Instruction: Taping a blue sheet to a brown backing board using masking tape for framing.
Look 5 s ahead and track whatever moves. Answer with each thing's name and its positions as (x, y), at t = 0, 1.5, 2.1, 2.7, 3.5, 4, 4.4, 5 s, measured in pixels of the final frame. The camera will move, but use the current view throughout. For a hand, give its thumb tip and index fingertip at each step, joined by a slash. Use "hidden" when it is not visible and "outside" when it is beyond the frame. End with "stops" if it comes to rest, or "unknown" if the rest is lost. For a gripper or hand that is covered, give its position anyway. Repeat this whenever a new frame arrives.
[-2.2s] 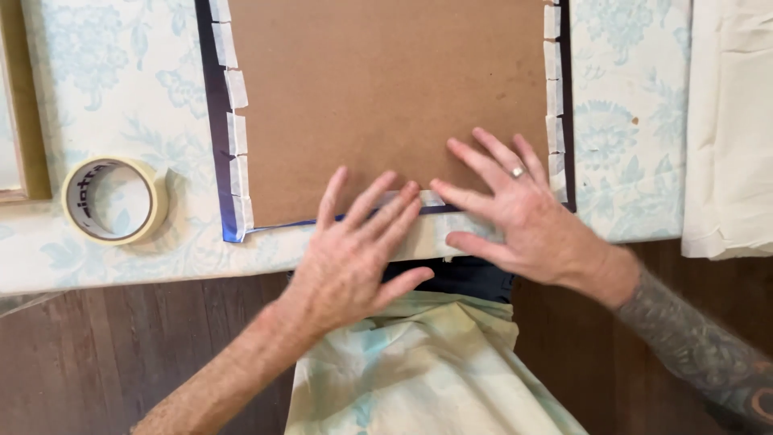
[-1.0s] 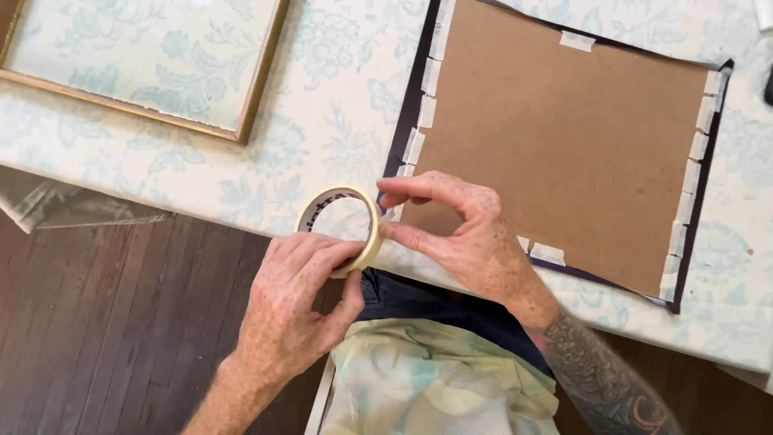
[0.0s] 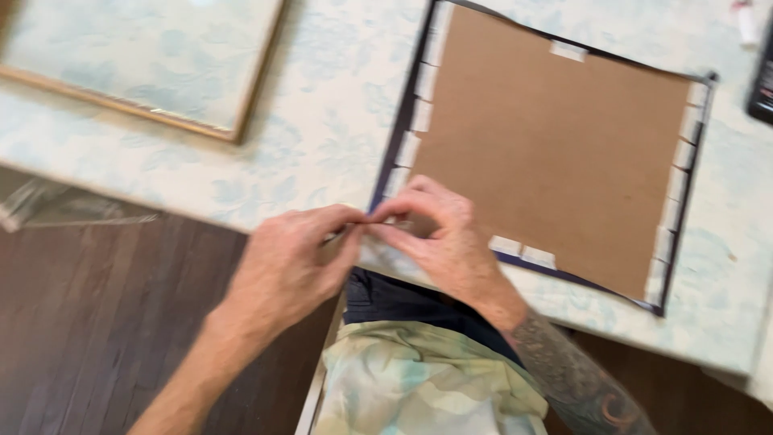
roll of masking tape: (336, 236) (308, 179) stops
short strip of masking tape: hidden (595, 293) (594, 273) (616, 272) (576, 272) stops
left hand: (363, 236)/(367, 226) (610, 309)/(617, 286) (588, 265)/(594, 255) (607, 266)/(625, 255) (569, 264)/(575, 251) (563, 266)/(575, 251) (563, 264)/(574, 251) (571, 269)/(582, 249)
right hand: (367, 230)/(370, 220) (609, 303)/(614, 296) (603, 278)/(605, 270) (623, 273)/(630, 268) (587, 277)/(600, 264) (584, 274)/(598, 259) (584, 272)/(598, 259) (575, 272)/(597, 260)

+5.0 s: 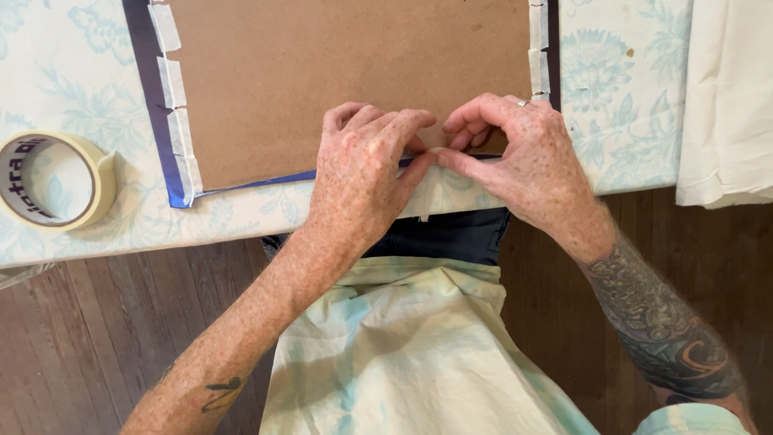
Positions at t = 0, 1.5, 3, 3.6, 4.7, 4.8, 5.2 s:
left hand: (433, 154)/(430, 127) (438, 195)/(424, 166) (417, 172)/(428, 151) (424, 138)/(412, 151) (437, 154)/(432, 151) (435, 154)/(434, 156) (422, 157)/(433, 156)
right hand: (431, 159)/(447, 134) (467, 168)/(452, 159) (445, 168)/(450, 159) (437, 171)/(448, 153) (443, 164)/(463, 153) stops

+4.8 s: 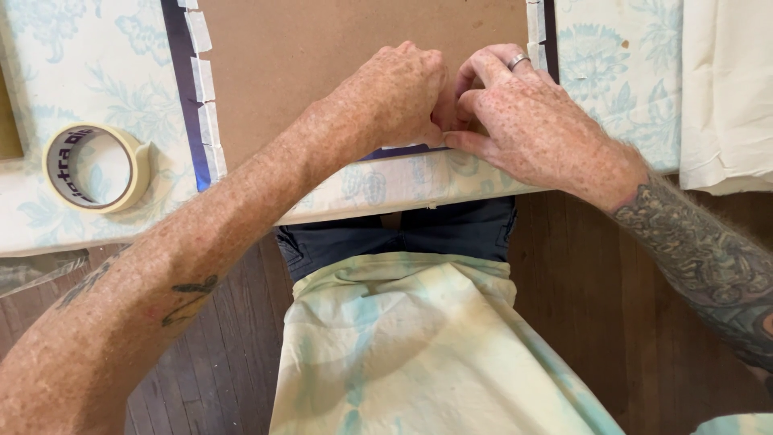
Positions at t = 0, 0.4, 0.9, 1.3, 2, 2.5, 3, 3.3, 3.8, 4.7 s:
left hand: (440, 137)/(439, 138) (427, 139)/(438, 137) (429, 139)/(441, 136) (431, 141)/(439, 136) (447, 145)/(444, 130) (433, 151)/(419, 119) (404, 126)/(411, 109) (431, 180)/(416, 130) (436, 190)/(415, 128) (442, 189)/(415, 132)
right hand: (448, 143)/(470, 134) (447, 148)/(473, 136) (451, 150)/(475, 137) (446, 148)/(472, 131) (447, 147)/(474, 127) (454, 147)/(478, 121) (454, 136)/(471, 121) (454, 135)/(474, 123) (466, 140)/(466, 132) (436, 140)/(448, 138)

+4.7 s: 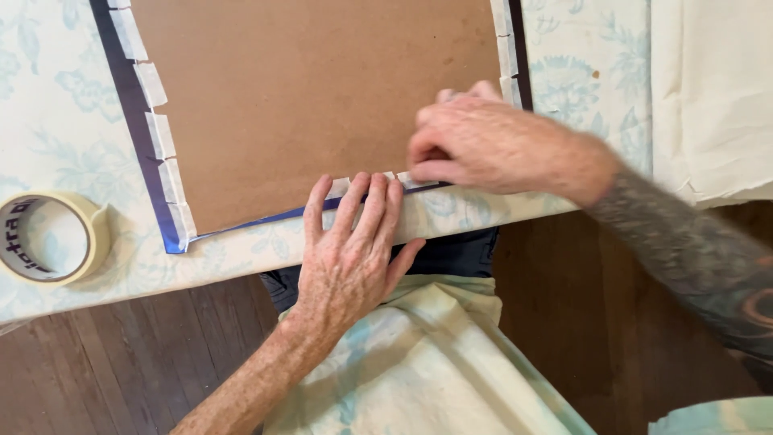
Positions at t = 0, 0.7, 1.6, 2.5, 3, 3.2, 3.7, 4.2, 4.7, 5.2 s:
roll of masking tape: (51, 237) (51, 237) (44, 250) (33, 247) (5, 242) (3, 239) (22, 235) stops
short strip of masking tape: hidden hidden hidden (81, 223) (174, 220) (210, 219) (296, 217) (284, 219) (279, 210) (285, 212)
left hand: (423, 235)/(393, 182) (182, 252)/(114, 219) (88, 279)/(47, 238) (69, 236)/(81, 225) (30, 243)/(17, 223) (65, 220)/(33, 177) (248, 248)/(234, 215) (275, 243)/(263, 201) (272, 203)/(285, 203) (286, 205)/(291, 206)
right hand: (415, 185)/(426, 178) (412, 140)/(407, 133) (60, 247)/(20, 217) (74, 229)/(62, 223) (3, 317)/outside (174, 352)/(151, 344) (307, 216)/(302, 208) (289, 219)/(277, 186) (277, 209)/(279, 192) (285, 214)/(290, 196)

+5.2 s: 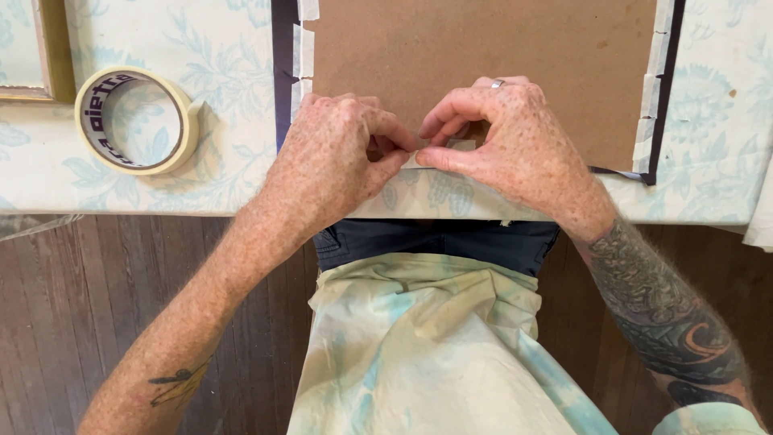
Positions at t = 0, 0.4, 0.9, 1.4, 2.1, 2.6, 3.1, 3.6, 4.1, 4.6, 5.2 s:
left hand: (413, 152)/(416, 155) (411, 152)/(412, 154) (413, 157)/(405, 157) (404, 157)/(398, 149) (402, 166)/(403, 145) (387, 171)/(406, 142) (395, 154)/(389, 170) (407, 153)/(394, 161) (407, 155)/(404, 159) (403, 146)/(392, 150) (403, 148)/(386, 146)
right hand: (413, 160)/(427, 142) (414, 161)/(426, 141) (415, 163)/(418, 141) (419, 166)/(420, 133) (437, 155)/(423, 128) (432, 161)/(410, 139) (420, 169)/(428, 159) (422, 172)/(423, 157) (419, 170)/(442, 146) (414, 159)/(434, 140) (420, 166)/(434, 141)

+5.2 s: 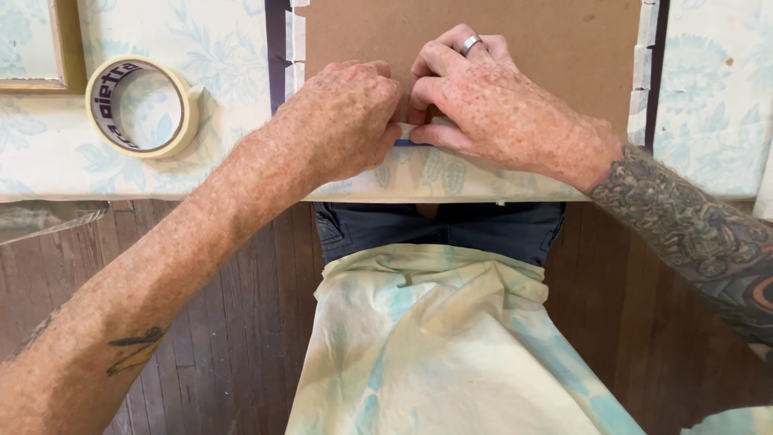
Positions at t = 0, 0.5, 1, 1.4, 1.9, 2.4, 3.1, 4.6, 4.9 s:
left hand: (398, 126)/(382, 125) (396, 128)/(374, 129) (388, 131)/(379, 129) (388, 131)/(381, 131) (390, 127)/(374, 133) (384, 130)/(375, 136) (398, 138)/(389, 126) (433, 216)/(422, 124) (440, 211)/(423, 121)
right hand: (414, 141)/(427, 116) (406, 139)/(433, 118) (407, 141)/(431, 125) (406, 138)/(438, 121) (407, 141)/(432, 129) (409, 142)/(429, 126) (411, 147)/(439, 115) (468, 158)/(433, 131) (502, 130)/(477, 108)

